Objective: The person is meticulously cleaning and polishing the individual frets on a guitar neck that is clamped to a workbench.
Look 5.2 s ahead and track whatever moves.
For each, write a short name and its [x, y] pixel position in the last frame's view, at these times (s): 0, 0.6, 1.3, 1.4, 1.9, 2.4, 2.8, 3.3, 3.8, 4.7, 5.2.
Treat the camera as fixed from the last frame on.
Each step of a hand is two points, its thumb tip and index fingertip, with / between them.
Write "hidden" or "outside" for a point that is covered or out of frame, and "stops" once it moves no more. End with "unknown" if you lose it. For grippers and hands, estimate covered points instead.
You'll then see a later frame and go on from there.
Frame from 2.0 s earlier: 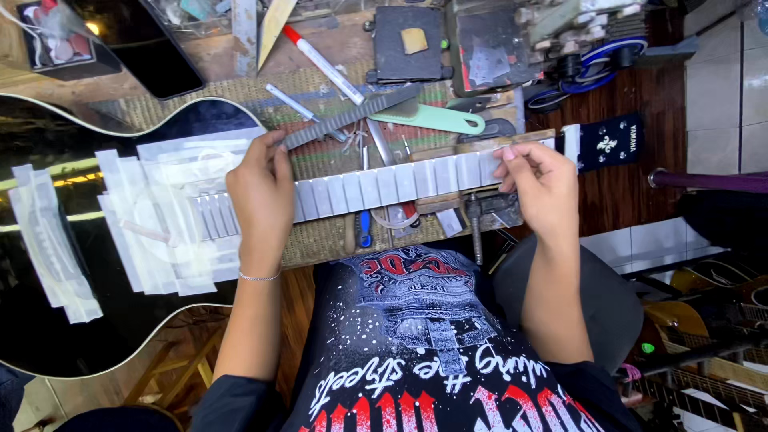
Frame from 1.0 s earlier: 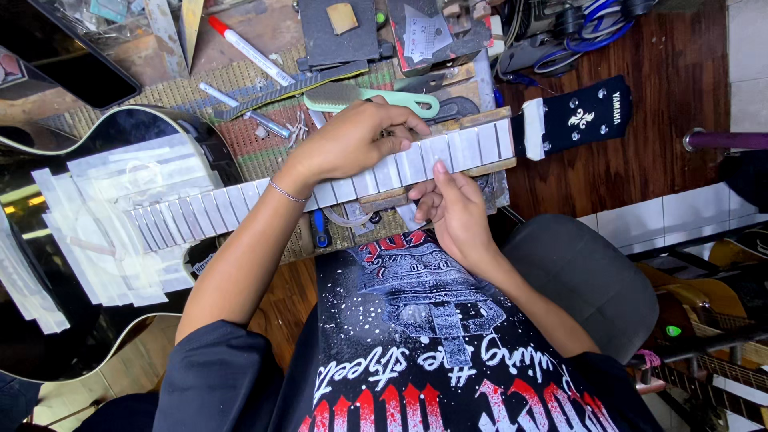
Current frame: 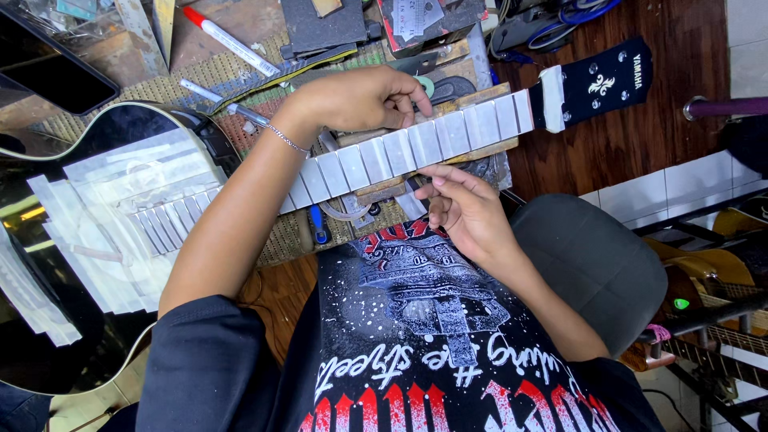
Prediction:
left hand: [402, 118]/[429, 119] [403, 89]/[412, 81] [412, 127]/[424, 132] [413, 124]/[428, 128] [398, 129]/[411, 117] [416, 138]/[417, 130] [411, 134]/[416, 127] [408, 121]/[424, 117] [420, 129]/[426, 116] [401, 123]/[422, 114] [403, 162]/[408, 163]

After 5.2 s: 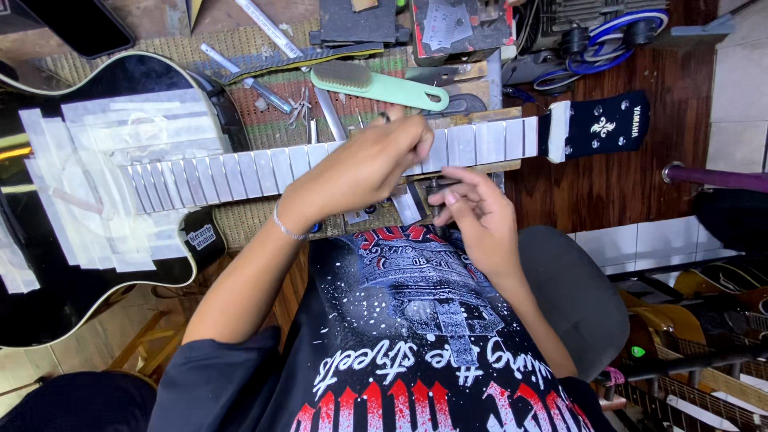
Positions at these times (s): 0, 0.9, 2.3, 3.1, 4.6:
narrow masking tape strip: [422, 154] [415, 215] [347, 80] hidden hidden
left hand: [416, 160]/[421, 161] [434, 224]/[441, 202] [327, 95]/[346, 87] [441, 113]/[453, 119] [441, 127]/[461, 122]
right hand: [451, 193]/[438, 180] [424, 221]/[419, 219] [430, 209]/[420, 200] [442, 202]/[433, 187] [436, 181]/[429, 178]

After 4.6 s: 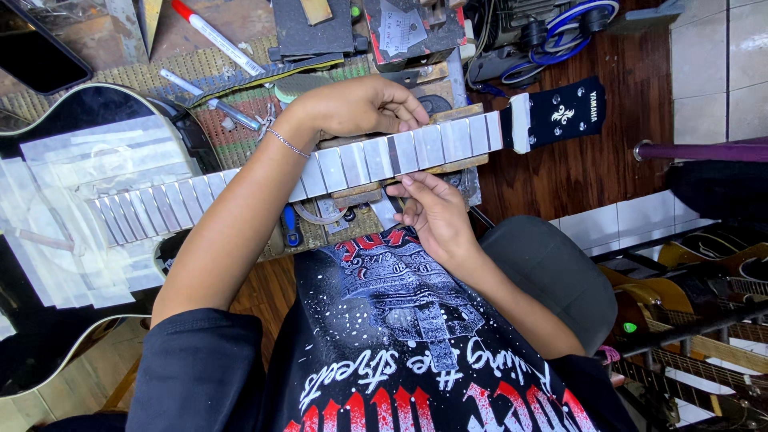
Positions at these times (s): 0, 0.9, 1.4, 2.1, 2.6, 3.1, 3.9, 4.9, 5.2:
masking tape strip: [406, 151] [406, 151] [406, 151] [407, 128] [393, 96] [377, 36] [400, 155] stops
left hand: [405, 130]/[424, 123] [406, 129]/[420, 120] [408, 130]/[418, 120] [391, 116]/[416, 111] [391, 104]/[387, 120] [397, 80]/[400, 110] [406, 132]/[401, 110] [401, 138]/[397, 116] [399, 139]/[395, 115]
right hand: [407, 183]/[400, 180] [409, 182]/[404, 186] [422, 167]/[389, 191] [413, 124]/[395, 137] [395, 84]/[381, 105] [398, 40]/[379, 64] [404, 178]/[390, 191] stops

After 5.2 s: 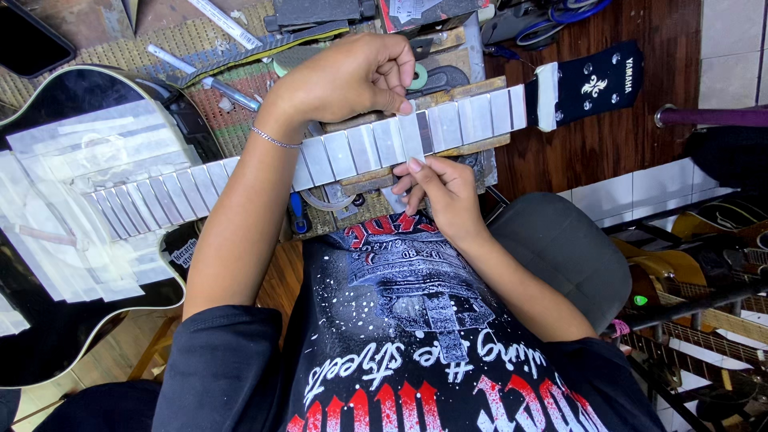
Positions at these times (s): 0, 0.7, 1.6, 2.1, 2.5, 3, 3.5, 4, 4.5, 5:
left hand: [410, 116]/[405, 88] [412, 120]/[412, 94] [415, 120]/[414, 97] [408, 88]/[409, 77] [398, 80]/[404, 75] [400, 74]/[402, 71] [386, 70]/[397, 71] [382, 72]/[397, 71] [398, 74]/[400, 72] [375, 129]/[374, 105]
right hand: [413, 163]/[396, 173] [411, 164]/[396, 174] [410, 154]/[424, 186] [403, 126]/[442, 158] [402, 116]/[433, 152] [406, 157]/[439, 188] [410, 160]/[442, 189] [408, 138]/[452, 170] [461, 192]/[472, 184] [470, 179]/[472, 164]

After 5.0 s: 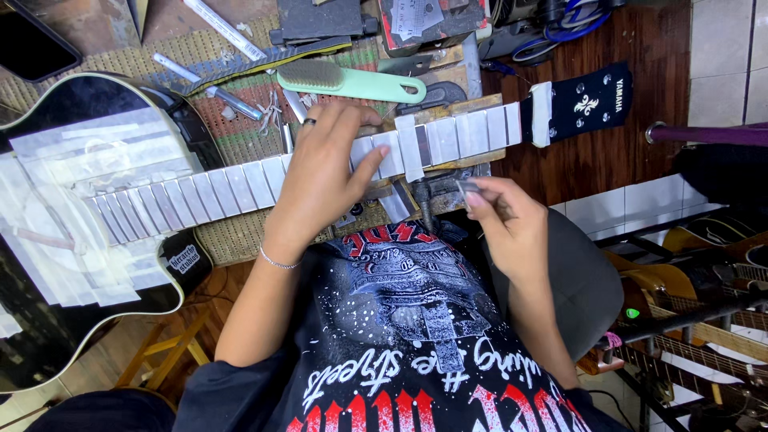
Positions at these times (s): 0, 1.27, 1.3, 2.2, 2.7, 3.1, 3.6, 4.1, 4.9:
small razor blade: [467, 193] [409, 138] [409, 138] [391, 202] [414, 178] [421, 191] [459, 201] [453, 198] [463, 198]
left hand: [377, 143]/[377, 120] [387, 154]/[386, 131] [387, 154]/[386, 130] [389, 156]/[390, 134] [399, 177]/[409, 161] [399, 173]/[404, 171] [412, 169]/[406, 169] [367, 50]/[369, 55] [377, 113]/[389, 75]
right hand: [469, 193]/[470, 179] [411, 141]/[405, 124] [411, 141]/[404, 125] [405, 214]/[392, 203] [426, 186]/[416, 169] [427, 197]/[416, 182] [465, 208]/[459, 194] [451, 206]/[453, 186] [463, 200]/[467, 199]

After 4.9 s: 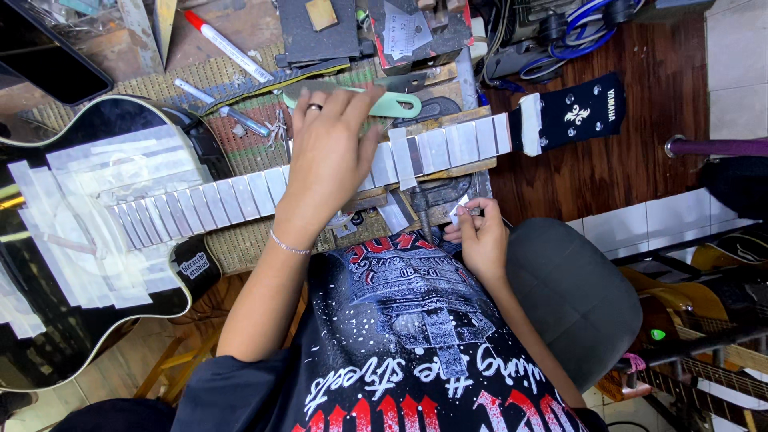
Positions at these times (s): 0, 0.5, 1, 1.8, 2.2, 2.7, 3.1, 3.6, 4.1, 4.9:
masking tape strip: [433, 150] [433, 150] [433, 150] [433, 150] [433, 150] [433, 150] [433, 150] [437, 150] [440, 192] [443, 197]
small razor blade: [461, 209] [467, 205] [474, 201] [501, 175] [493, 181] [422, 212] [456, 204] [465, 187] [480, 183] hidden
left hand: [368, 126]/[378, 91] [412, 183]/[408, 113] [418, 122]/[429, 112] [424, 135]/[431, 118] [422, 140]/[414, 132] [429, 210]/[421, 204] [424, 124]/[425, 98] [440, 130]/[443, 128] [447, 223]/[440, 225] [432, 205]/[437, 189]
right hand: [460, 210]/[465, 209] [468, 207]/[471, 201] [474, 198]/[469, 196] [506, 171]/[496, 167] [505, 173]/[495, 167] [424, 220]/[420, 216] [452, 209]/[453, 221] [465, 194]/[457, 196] [481, 183]/[482, 216] [452, 207]/[438, 186]

